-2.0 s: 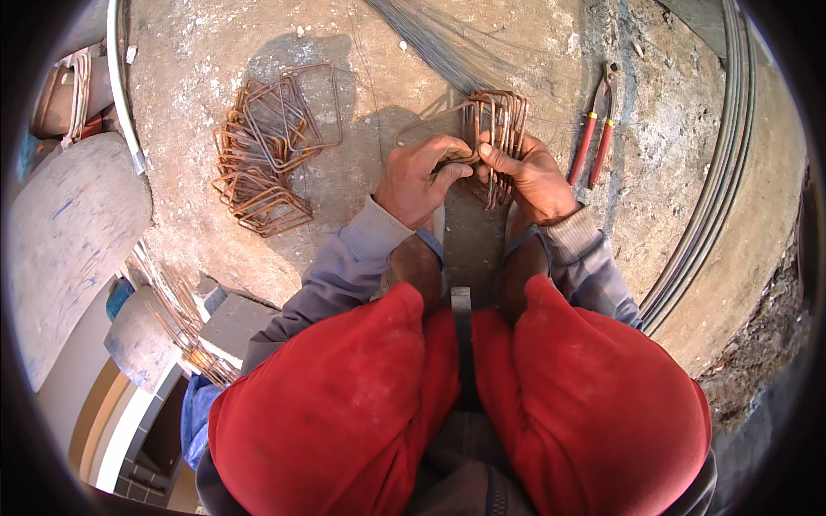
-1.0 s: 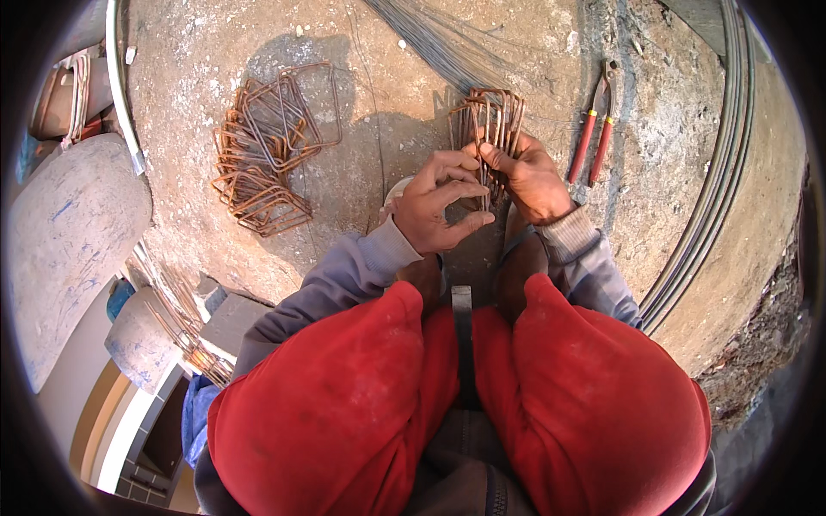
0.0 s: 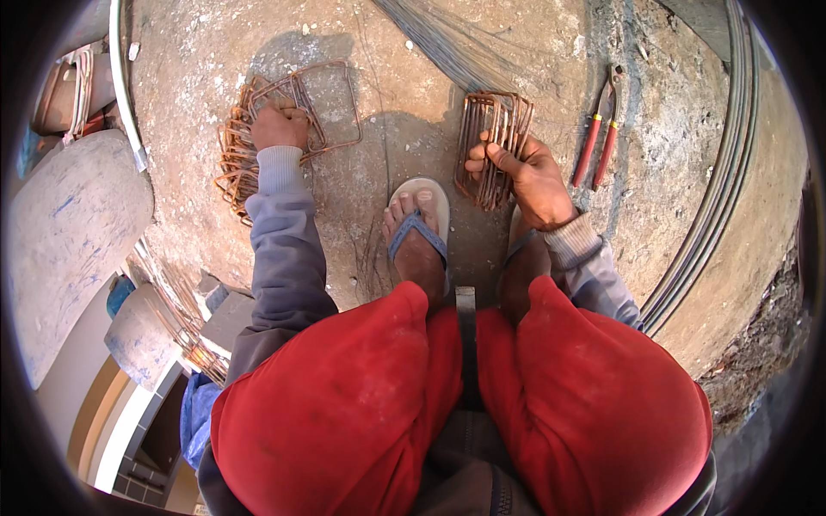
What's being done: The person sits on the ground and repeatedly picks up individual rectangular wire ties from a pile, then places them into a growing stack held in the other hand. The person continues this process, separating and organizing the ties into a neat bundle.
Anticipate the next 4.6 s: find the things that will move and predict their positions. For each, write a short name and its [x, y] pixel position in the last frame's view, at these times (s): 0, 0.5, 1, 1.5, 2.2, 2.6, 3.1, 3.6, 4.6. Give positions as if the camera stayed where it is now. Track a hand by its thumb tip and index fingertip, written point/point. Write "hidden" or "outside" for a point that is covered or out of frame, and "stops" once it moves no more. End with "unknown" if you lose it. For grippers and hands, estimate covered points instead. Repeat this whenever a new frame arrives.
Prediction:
rusty rectangular wire tie: [325, 106] [417, 118] [404, 112] [465, 129] hidden hidden hidden hidden hidden
rusty rectangular wire tie: [286, 122] [286, 122] [286, 122] [286, 122] [289, 118] [288, 117] [358, 93] [404, 107] [394, 119]
left hand: [297, 109]/[290, 110] [431, 142]/[424, 130] [397, 134]/[400, 121] [476, 169]/[483, 146] [282, 103]/[262, 91] [270, 108]/[255, 103] [345, 77]/[341, 63] [392, 103]/[393, 84] [370, 95]/[373, 88]

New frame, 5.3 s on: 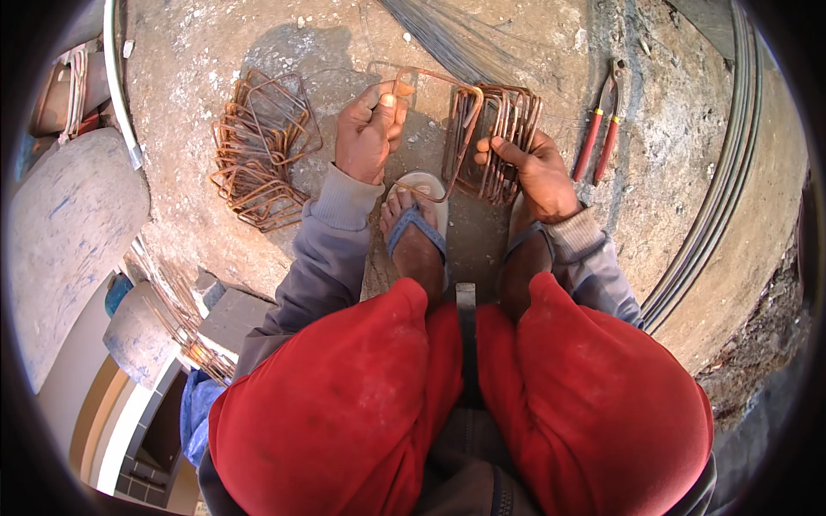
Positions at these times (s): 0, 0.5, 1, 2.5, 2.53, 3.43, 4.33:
rusty rectangular wire tie: [432, 132] [436, 124] [412, 131] [475, 144] [476, 144] [434, 142] [471, 141]
left hand: [392, 94]/[408, 88] [414, 125]/[434, 108] [402, 155]/[413, 142] [470, 135]/[452, 105] [477, 145]/[460, 115] [407, 139]/[432, 133] [366, 95]/[357, 73]

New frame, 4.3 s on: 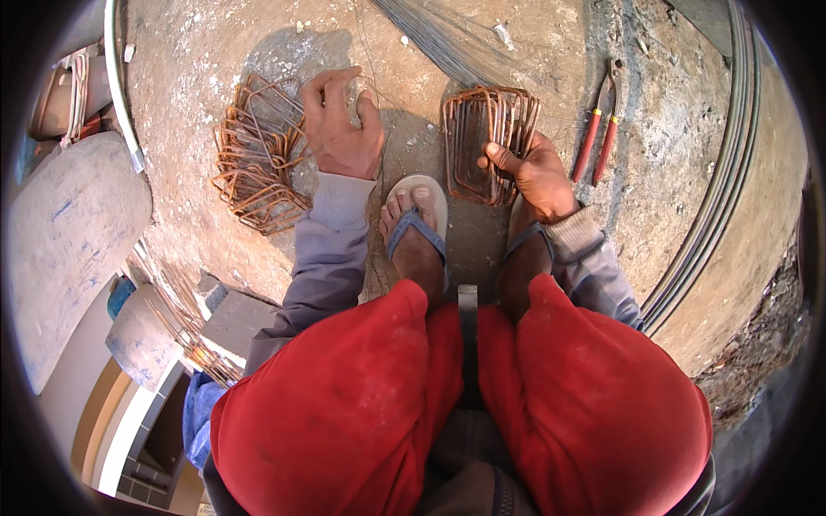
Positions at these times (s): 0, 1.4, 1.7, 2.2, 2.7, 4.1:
stack of rectangular wire ties: [490, 143] [493, 143] [494, 144] [492, 143] [499, 142] [520, 141]
rusty rectangular wire tie: hidden [400, 159] [432, 272] [431, 135] [433, 130] [411, 107]
left hand: [364, 99]/[355, 77] [388, 159]/[388, 151] [423, 227]/[433, 234] [480, 170]/[458, 149] [478, 171]/[450, 151] [381, 102]/[378, 91]
right hand: [489, 146]/[488, 139] [486, 155]/[487, 140] [488, 155]/[488, 142] [484, 155]/[488, 139] [492, 142]/[488, 142] [521, 143]/[520, 135]

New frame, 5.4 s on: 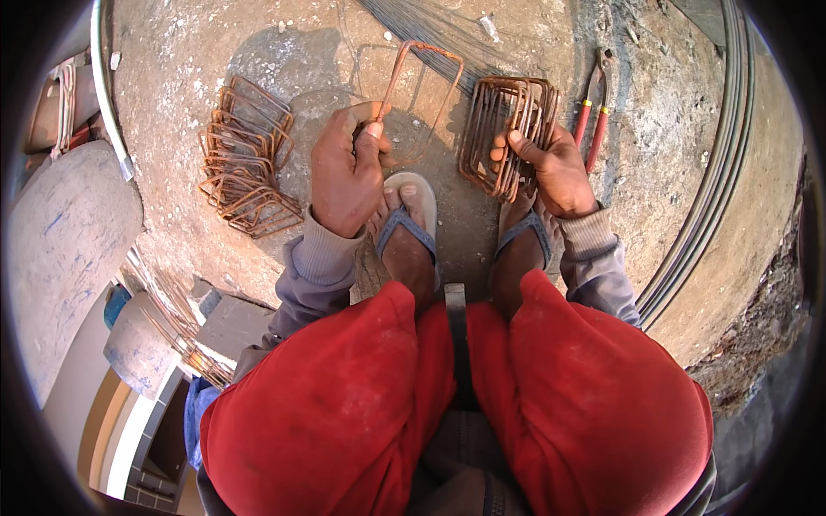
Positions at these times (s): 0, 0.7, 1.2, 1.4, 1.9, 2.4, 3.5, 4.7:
rusty rectangular wire tie: [418, 97] [476, 132] hidden hidden hidden hidden hidden hidden
rusty rectangular wire tie: hidden hidden hidden hidden [213, 128] [209, 152] [277, 94] [373, 115]
left hand: [376, 128]/[385, 112] [448, 140]/[453, 134] [324, 91]/[306, 82] [271, 92]/[231, 95] [219, 139]/[209, 126] [227, 147]/[200, 137] [258, 93]/[248, 91] [347, 105]/[344, 91]

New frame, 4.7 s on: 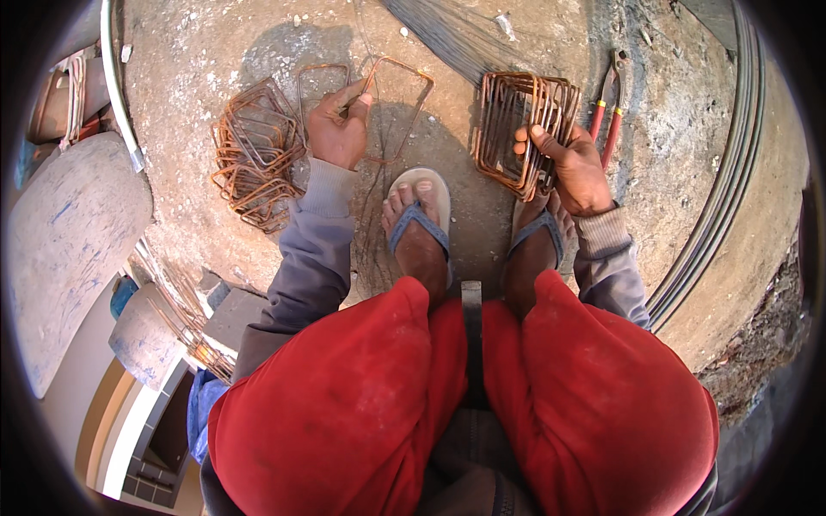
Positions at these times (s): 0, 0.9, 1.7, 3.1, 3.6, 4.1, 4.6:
rusty rectangular wire tie: [390, 110] [426, 100] [416, 94] [498, 152] [512, 136] [498, 137] [506, 136]
left hand: [364, 99]/[361, 86] [392, 87]/[394, 71] [415, 94]/[402, 72] [461, 136]/[493, 136] [507, 128]/[528, 133] [491, 118]/[506, 118] [521, 122]/[531, 110]

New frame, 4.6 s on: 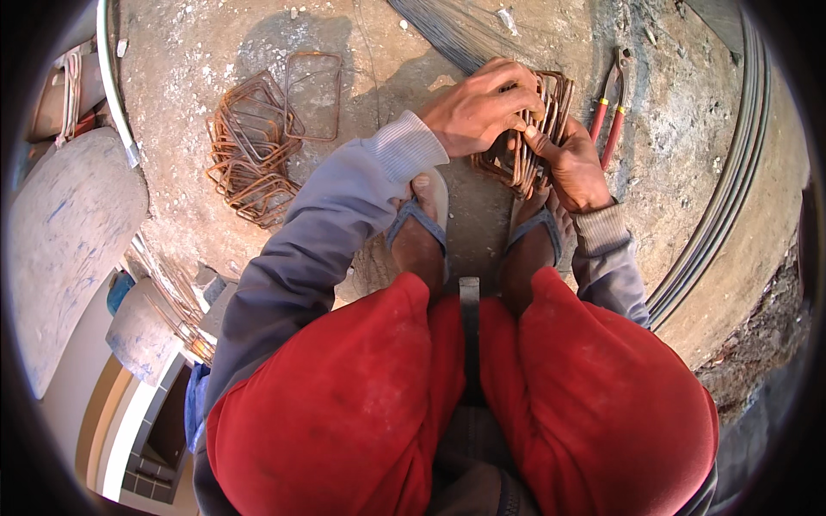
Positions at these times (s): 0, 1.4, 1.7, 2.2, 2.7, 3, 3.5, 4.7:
rusty rectangular wire tie: [314, 97] [321, 149] [333, 125] [339, 122] [350, 151] [323, 82] [456, 111] [492, 129]
left hand: [522, 118]/[532, 107] [348, 176]/[335, 168] [307, 151]/[291, 132] [307, 117]/[309, 95] [303, 149]/[308, 136] [289, 100]/[312, 90] [433, 121]/[446, 121] [510, 159]/[499, 139]

